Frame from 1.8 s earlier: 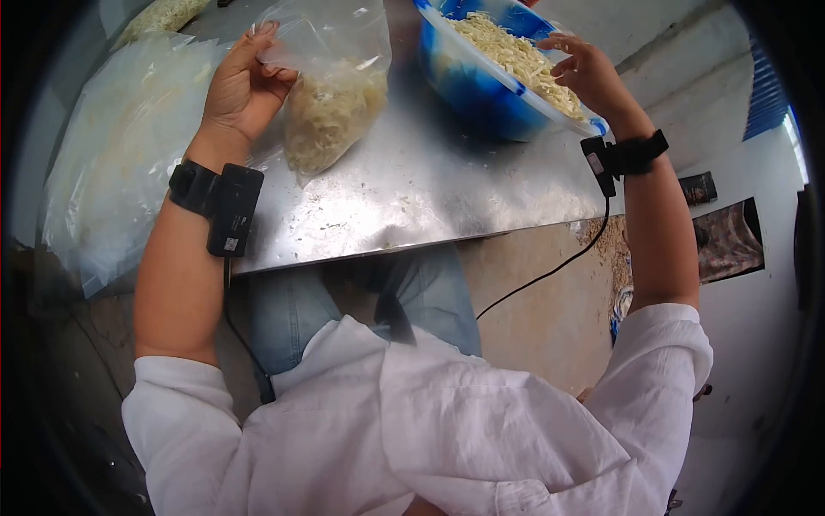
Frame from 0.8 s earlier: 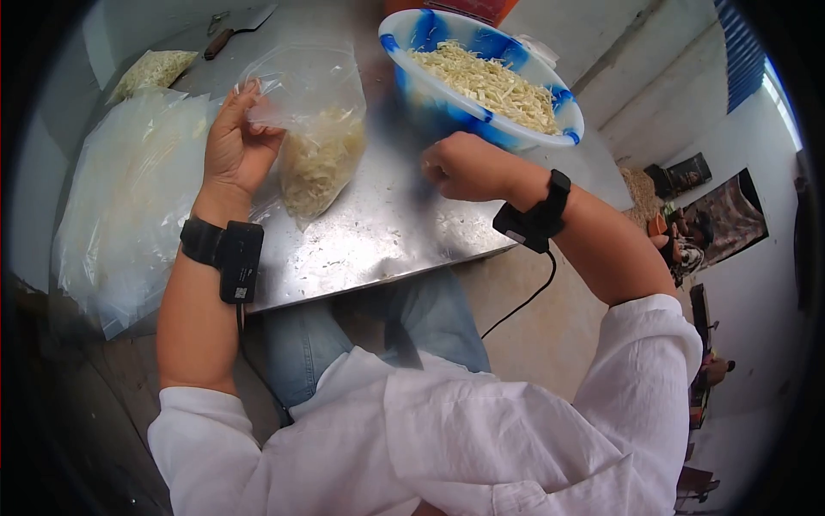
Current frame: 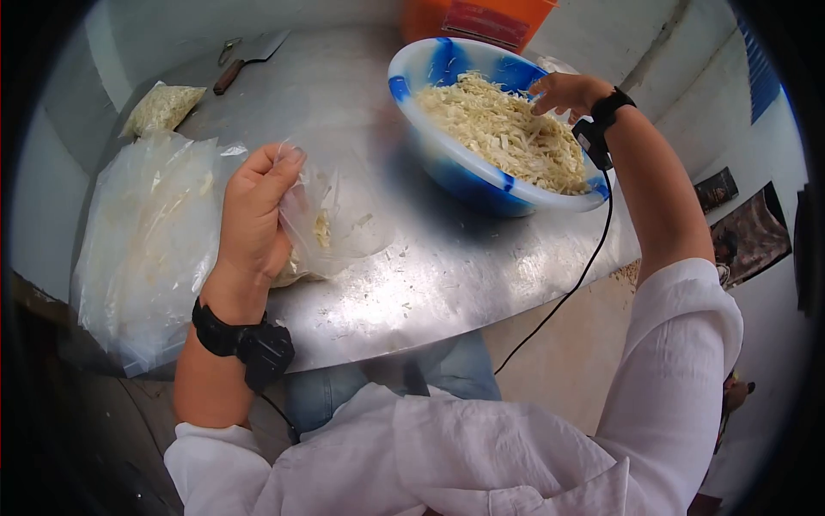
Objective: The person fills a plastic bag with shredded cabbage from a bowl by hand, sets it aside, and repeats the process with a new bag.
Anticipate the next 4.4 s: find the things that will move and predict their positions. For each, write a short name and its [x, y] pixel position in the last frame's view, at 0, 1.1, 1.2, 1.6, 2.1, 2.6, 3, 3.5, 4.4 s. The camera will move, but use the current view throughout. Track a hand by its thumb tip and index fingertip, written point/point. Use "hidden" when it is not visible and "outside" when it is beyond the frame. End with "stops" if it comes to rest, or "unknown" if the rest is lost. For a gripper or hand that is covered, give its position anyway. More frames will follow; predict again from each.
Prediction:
clear plastic bag of shredded cabbage: [325, 224] [328, 213] [328, 213] [325, 213] [319, 234] [350, 242] [351, 175] [322, 199] [334, 247]
handful of shredded cabbage: hidden hidden hidden hidden [528, 165] [539, 165] [556, 120] [566, 119] [362, 50]
left hand: [296, 154]/[299, 154] [277, 162]/[281, 157] [277, 164]/[281, 159] [276, 161]/[281, 159] [296, 137]/[301, 138] [312, 140]/[311, 142] outside/[261, 0] [269, 87]/[267, 89] [297, 109]/[305, 109]
right hand: [536, 113]/[532, 90] [444, 116]/[428, 95] [436, 131]/[419, 112] [514, 176]/[489, 152] [539, 192]/[507, 158] [548, 191]/[520, 157] [563, 143]/[544, 106] [573, 141]/[558, 107] [359, 94]/[334, 37]

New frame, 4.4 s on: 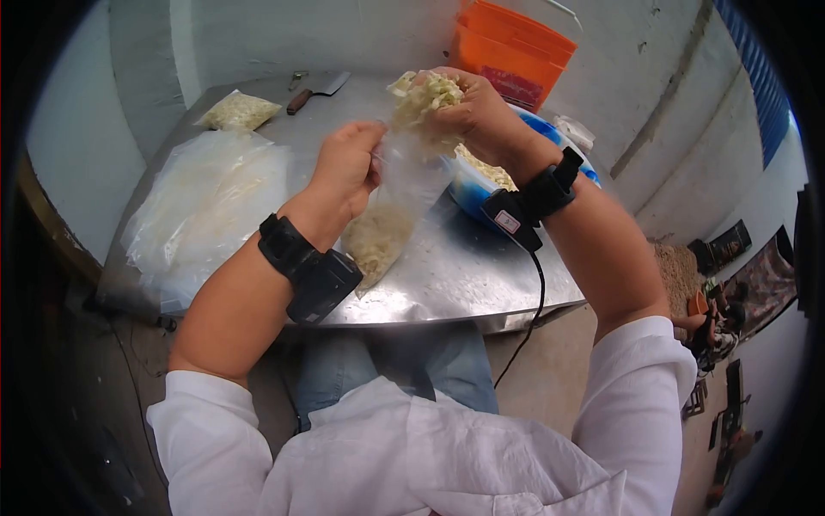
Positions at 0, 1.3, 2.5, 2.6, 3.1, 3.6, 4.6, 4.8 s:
clear plastic bag of shredded cabbage: [387, 217] [375, 201] [326, 173] [321, 163] [367, 203] [385, 193] [378, 201] [377, 200]
handful of shredded cabbage: [424, 98] [385, 169] hidden hidden hidden hidden hidden hidden
left hand: [380, 126]/[383, 128] [356, 118]/[359, 122] [294, 87]/[295, 90] [297, 79]/[300, 82] [361, 139]/[367, 144] [370, 165]/[372, 166] stops
right hand: [421, 120]/[410, 89] [396, 157]/[396, 159] [375, 122]/[378, 118] [378, 126]/[379, 121] [505, 117]/[504, 109] [499, 141]/[507, 132] [516, 186]/[499, 164] [500, 198]/[475, 175]

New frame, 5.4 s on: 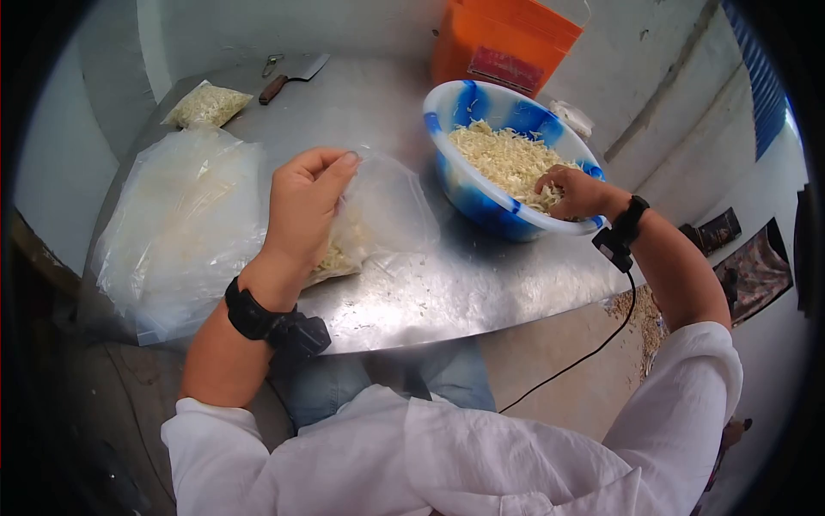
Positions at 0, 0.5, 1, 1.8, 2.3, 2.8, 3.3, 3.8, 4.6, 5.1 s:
clear plastic bag of shredded cabbage: [365, 219] [368, 229] [376, 231] [375, 229] [364, 238] [364, 234] [351, 229] [343, 236] [353, 216] [358, 197]
handful of shredded cabbage: [549, 196] [548, 195] [559, 165] [486, 57] [374, 139] [369, 173] hidden hidden hidden hidden
left hand: [350, 160]/[354, 158] [332, 145]/[332, 148] [358, 140]/[366, 146] [366, 126]/[371, 129] [350, 116]/[359, 128] [359, 113]/[369, 127] [330, 114]/[342, 127] [317, 116]/[331, 126] [312, 135]/[328, 133] [287, 158]/[312, 151]
right hand: [552, 216]/[539, 194] [546, 216]/[537, 193] [560, 183]/[553, 157] [472, 76]/[463, 48] [363, 172]/[359, 147] [371, 191]/[363, 181] [368, 186]/[344, 156] [347, 180]/[337, 173] [510, 80]/[504, 77] [486, 123]/[490, 119]

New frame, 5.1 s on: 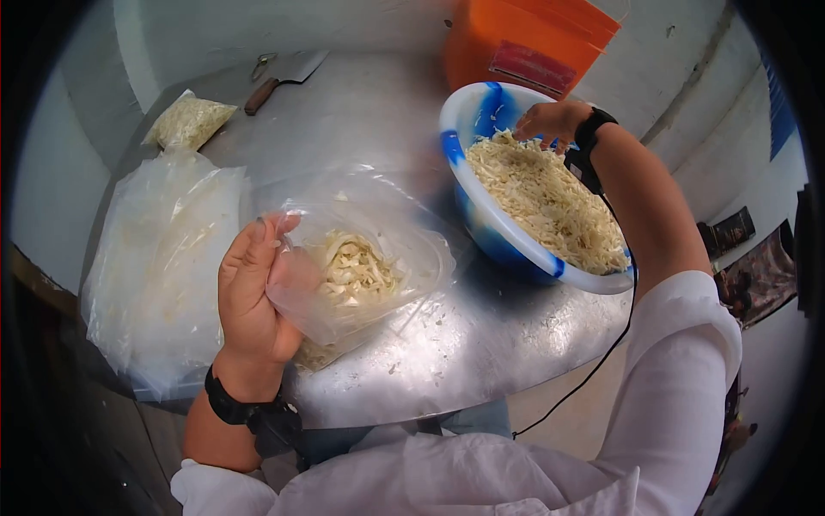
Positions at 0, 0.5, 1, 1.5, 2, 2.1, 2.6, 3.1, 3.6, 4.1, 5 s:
clear plastic bag of shredded cabbage: [355, 273] [355, 279] [355, 291] [347, 294] [359, 309] [358, 314] [387, 341] [392, 350] [386, 350] [389, 366] [359, 367]
handful of shredded cabbage: hidden hidden hidden [543, 216] [586, 227] [593, 214] [619, 167] [589, 132] [400, 296] hidden hidden
left hand: [254, 223]/[286, 212] [268, 227]/[299, 220] [273, 219]/[301, 210] [273, 216]/[298, 210] [289, 197]/[317, 192] [293, 193]/[318, 191] [329, 195]/[352, 201] [360, 201]/[383, 208] [341, 201]/[358, 208] [383, 222]/[397, 236] [281, 245]/[280, 251]
right hand: [515, 138]/[518, 130] [471, 184]/[462, 163] [568, 240]/[541, 200] [562, 247]/[529, 206] [601, 254]/[580, 216] [604, 240]/[584, 201] [610, 180]/[599, 155] [583, 149]/[558, 93] [401, 338]/[369, 275] [394, 314]/[375, 273] [333, 275]/[325, 267]

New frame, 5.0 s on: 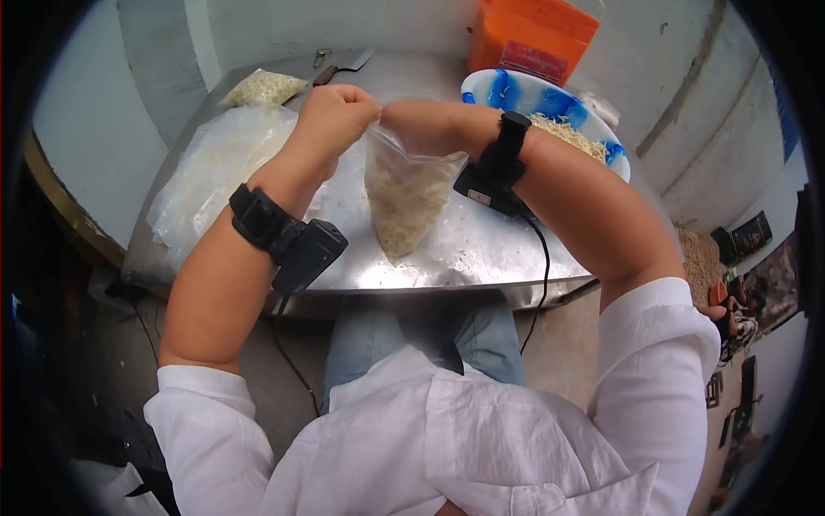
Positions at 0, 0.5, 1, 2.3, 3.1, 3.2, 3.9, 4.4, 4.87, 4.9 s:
clear plastic bag of shredded cabbage: [409, 191] [405, 174] [407, 169] [410, 167] [424, 176] [423, 177] [424, 174] [418, 182] [407, 173] [407, 174]
handful of shredded cabbage: hidden hidden hidden [584, 171] [578, 103] [574, 96] [456, 56] [427, 140] hidden hidden
left hand: [380, 107]/[378, 112] [369, 98]/[373, 103] [355, 112]/[363, 110] [356, 114]/[366, 113] [410, 92]/[411, 100] [411, 91]/[413, 100] [414, 94]/[415, 101] [415, 91]/[416, 101] [383, 87]/[389, 96] [382, 87]/[389, 97]
right hand: [398, 143]/[391, 143] [413, 86]/[403, 82] [552, 112]/[552, 105] [591, 185]/[579, 165] [581, 116]/[575, 103] [578, 107]/[572, 95] [459, 87]/[450, 63] [444, 154]/[422, 141] [437, 128]/[415, 110] [432, 129]/[414, 116]

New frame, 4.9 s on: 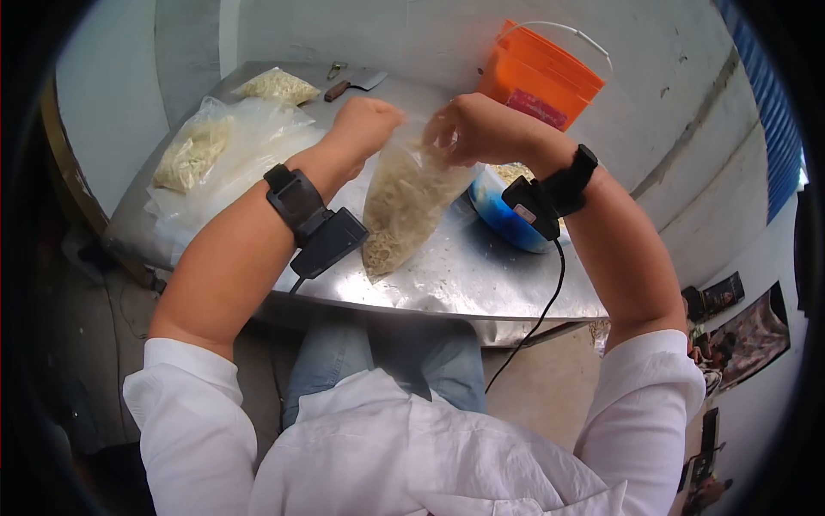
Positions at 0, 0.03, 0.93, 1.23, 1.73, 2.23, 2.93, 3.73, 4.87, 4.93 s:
clear plastic bag of shredded cabbage: [410, 197] [410, 198] [405, 195] [389, 192] [396, 190] [405, 189] [407, 195] [403, 200] stops
handful of shredded cabbage: hidden hidden hidden hidden [540, 208] [574, 217] [477, 96] hidden hidden hidden
left hand: [404, 114]/[407, 124] [404, 114]/[408, 124] [390, 109]/[395, 118] [364, 107]/[372, 114] [367, 114]/[376, 116] [381, 111]/[390, 119] [402, 113]/[400, 121] [401, 117]/[400, 124] [382, 113]/[384, 123] [382, 114]/[383, 124]
right hand: [448, 161]/[430, 142] [443, 161]/[428, 147] [463, 101]/[453, 94] [542, 152]/[538, 140] [542, 226]/[526, 206] [575, 228]/[565, 214] [472, 108]/[458, 86] [428, 159]/[414, 159] [565, 204]/[561, 187] [566, 195]/[562, 182]

